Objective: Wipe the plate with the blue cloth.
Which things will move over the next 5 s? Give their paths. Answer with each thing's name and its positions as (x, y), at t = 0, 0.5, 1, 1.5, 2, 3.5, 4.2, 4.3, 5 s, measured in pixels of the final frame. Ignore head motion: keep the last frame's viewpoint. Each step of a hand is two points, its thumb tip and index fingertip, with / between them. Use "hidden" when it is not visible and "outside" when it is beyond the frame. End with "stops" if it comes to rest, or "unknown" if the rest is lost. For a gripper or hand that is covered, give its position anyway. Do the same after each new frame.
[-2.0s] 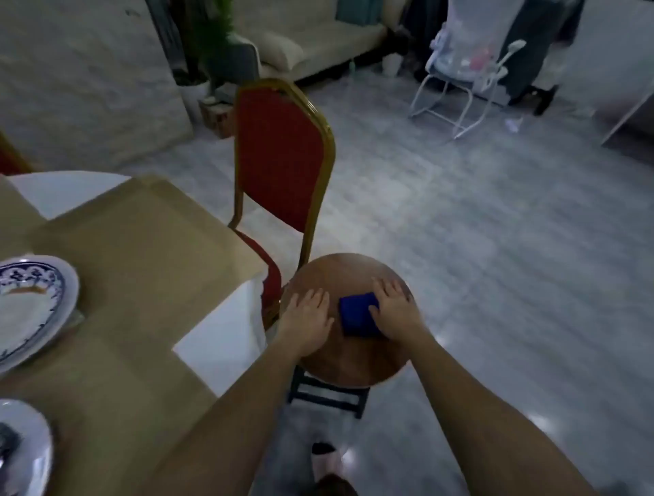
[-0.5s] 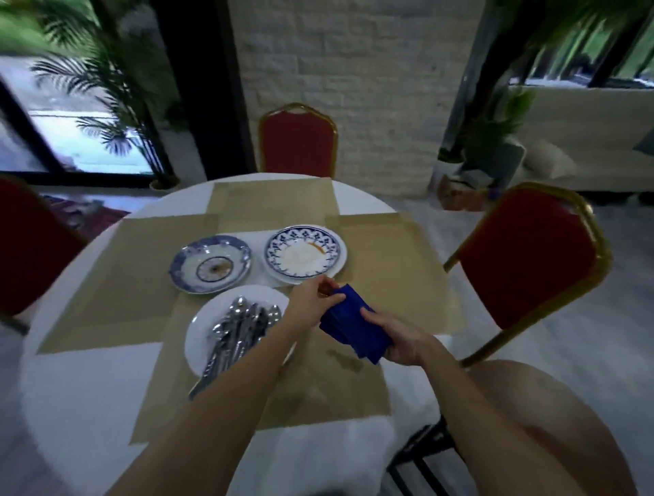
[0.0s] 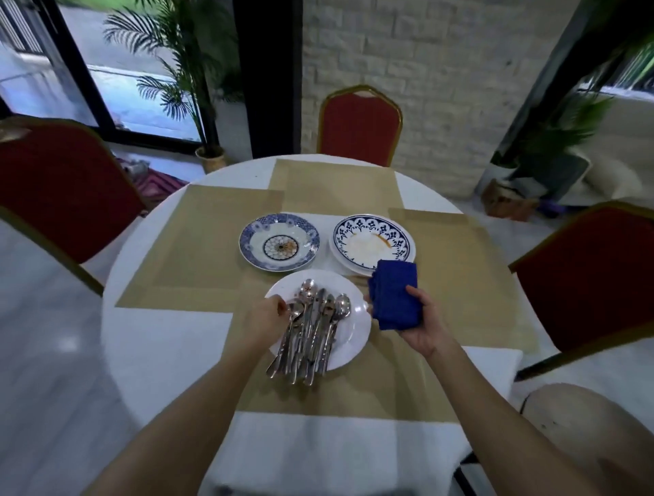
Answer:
blue cloth: (394, 295) (391, 290) (364, 295) (356, 295) (340, 275) (271, 257) (268, 243) (276, 232) (252, 242)
left hand: (286, 310)/(285, 309) (292, 317)/(276, 318) (288, 318)/(280, 324) (284, 319)/(279, 326) (268, 291)/(263, 298) (253, 257)/(251, 239) stops
right hand: (395, 286)/(378, 283) (395, 269)/(372, 275) (365, 269)/(345, 286) (357, 269)/(339, 287) (340, 251)/(325, 268) (273, 260)/(268, 247) (271, 250)/(266, 236) (274, 242)/(274, 226) (251, 252)/(250, 234)

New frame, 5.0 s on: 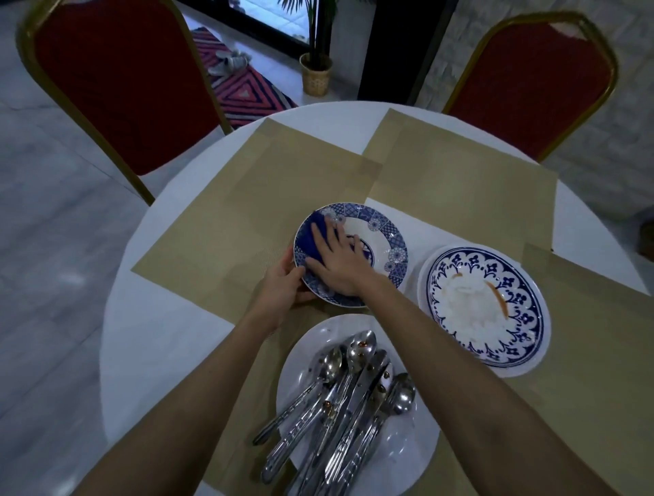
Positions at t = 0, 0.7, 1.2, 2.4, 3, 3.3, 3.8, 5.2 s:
blue cloth: (314, 237) (436, 192) outside outside outside (453, 393) (372, 215) (384, 234)
blue floral plate with center medallion: (350, 254) (394, 213) (481, 223) (507, 287) (586, 309) (416, 326) (347, 262) (322, 222)
left hand: (306, 265)/(310, 241) (323, 170)/(329, 191) (315, 125)/(378, 133) (396, 208)/(431, 202) (439, 222)/(406, 238) (375, 267)/(370, 284) (273, 196)/(316, 230) (275, 210)/(282, 203)
right hand: (307, 257)/(315, 225) (420, 237)/(410, 199) outside outside (642, 335)/outside (441, 424)/(416, 365) (355, 256)/(359, 197) (355, 230)/(377, 239)

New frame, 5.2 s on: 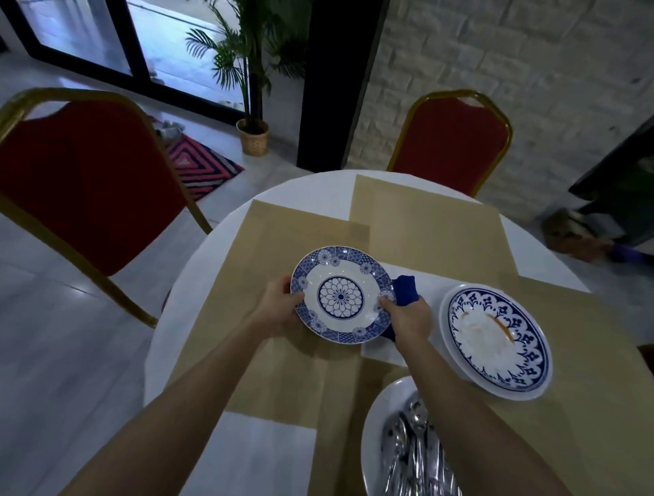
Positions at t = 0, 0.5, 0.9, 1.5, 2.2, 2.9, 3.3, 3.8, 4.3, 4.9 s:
blue cloth: (403, 296) (418, 307) (534, 327) (547, 356) (539, 386) (633, 437) (626, 488) (615, 452) outside outside
blue floral plate with center medallion: (341, 295) (351, 304) stops
white plate with navy patterned rim: (497, 339) (497, 339) (497, 339) (490, 339) (546, 355) (569, 433) (571, 408) (583, 381) outside outside
left hand: (303, 296)/(304, 286) (314, 302)/(307, 285) (452, 336)/(446, 315) (472, 351)/(452, 327) (506, 334)/(505, 330) (555, 397)/(541, 387) (559, 387)/(518, 365) (576, 366)/(548, 357) outside/(646, 329) outside
right hand: (376, 297)/(396, 300) (413, 305)/(420, 301) (536, 319)/(537, 323) (553, 345)/(545, 347) (557, 412)/(528, 361) outside/(600, 393) outside/(588, 452) (642, 486)/(605, 434) outside outside

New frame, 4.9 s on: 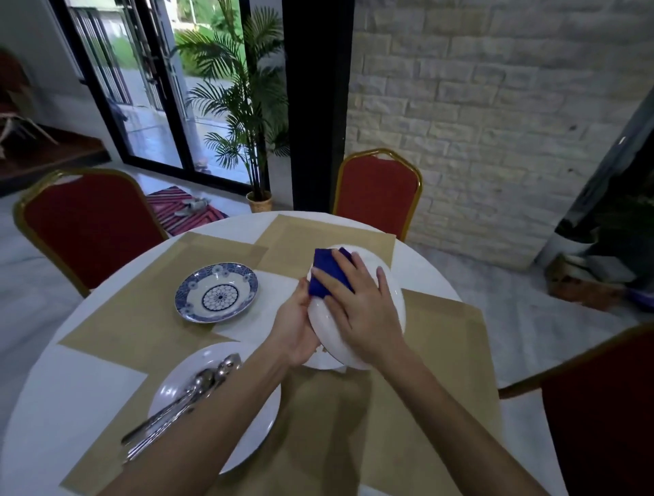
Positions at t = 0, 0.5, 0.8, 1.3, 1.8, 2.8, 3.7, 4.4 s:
blue cloth: (329, 270) (397, 311) (404, 324) (436, 280) (407, 297) (377, 316) (363, 247) (356, 271)
white plate with navy patterned rim: (357, 306) (347, 294) (365, 280) (372, 277) (354, 287) (333, 300) (317, 251) (300, 257)
left hand: (306, 279)/(337, 277) (300, 281)/(325, 273) (340, 274)/(349, 262) (337, 250)/(338, 256) (320, 275)/(331, 284) (300, 294)/(317, 292) (290, 254)/(290, 249) (282, 283)/(279, 278)
right hand: (329, 289)/(317, 264) (394, 293)/(393, 276) (398, 296)/(392, 299) (424, 264)/(427, 245) (394, 288)/(408, 268) (363, 334)/(357, 307) (353, 252)/(359, 246) (350, 275)/(353, 267)

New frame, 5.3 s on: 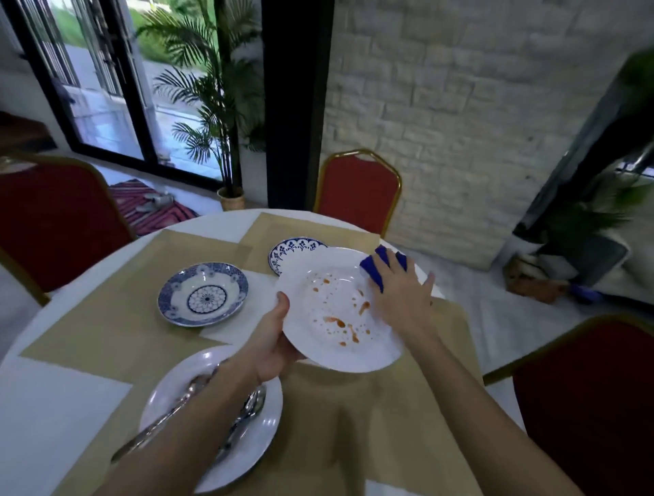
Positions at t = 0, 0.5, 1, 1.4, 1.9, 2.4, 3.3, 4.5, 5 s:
blue cloth: (381, 266) (362, 274) (363, 260) (353, 265) (360, 210) (297, 235) (354, 240) (401, 224) (326, 202)
plain white plate: (342, 309) (342, 306) (348, 300) (318, 259) (319, 249) (329, 256) (310, 251) (315, 217) (333, 285)
left hand: (283, 290)/(314, 296) (272, 284)/(313, 291) (279, 271)/(315, 281) (250, 237)/(285, 240) (246, 229)/(277, 225) (252, 231)/(289, 232) (242, 226)/(271, 222) (228, 189)/(263, 194) (262, 228)/(285, 229)
right hand: (373, 278)/(374, 256) (356, 292)/(351, 260) (356, 282)/(355, 244) (356, 282)/(343, 253) (358, 231)/(355, 202) (300, 253)/(291, 221) (347, 262)/(348, 241) (387, 232)/(396, 205) (318, 205)/(318, 183)

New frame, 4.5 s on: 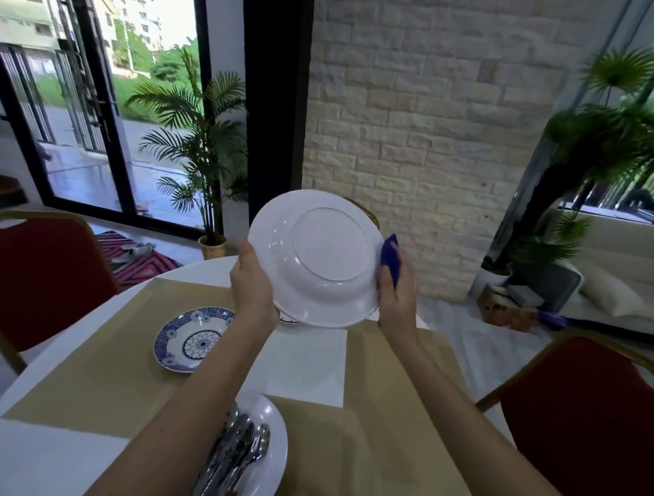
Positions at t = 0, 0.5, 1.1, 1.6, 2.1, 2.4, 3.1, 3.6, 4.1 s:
blue cloth: (390, 260) (326, 244) (332, 260) (350, 295) (400, 279) (319, 325) (330, 300) (386, 341) (374, 299)
plain white plate: (318, 258) (336, 317) (327, 301) (303, 281) (318, 294) (315, 288) (321, 304) (297, 285) (308, 286)
left hand: (245, 237)/(273, 240) (274, 268)/(290, 269) (262, 268)/(290, 270) (237, 262)/(260, 263) (251, 274)/(268, 271) (251, 276)/(272, 275) (271, 286)/(295, 285) (227, 275)/(248, 270) (246, 280)/(263, 274)
right hand: (380, 267)/(384, 245) (320, 247)/(317, 229) (325, 274)/(323, 249) (352, 296)/(340, 275) (393, 278)/(396, 272) (315, 340)/(311, 317) (334, 311)/(322, 284) (389, 330)/(372, 311) (374, 306)/(368, 279)

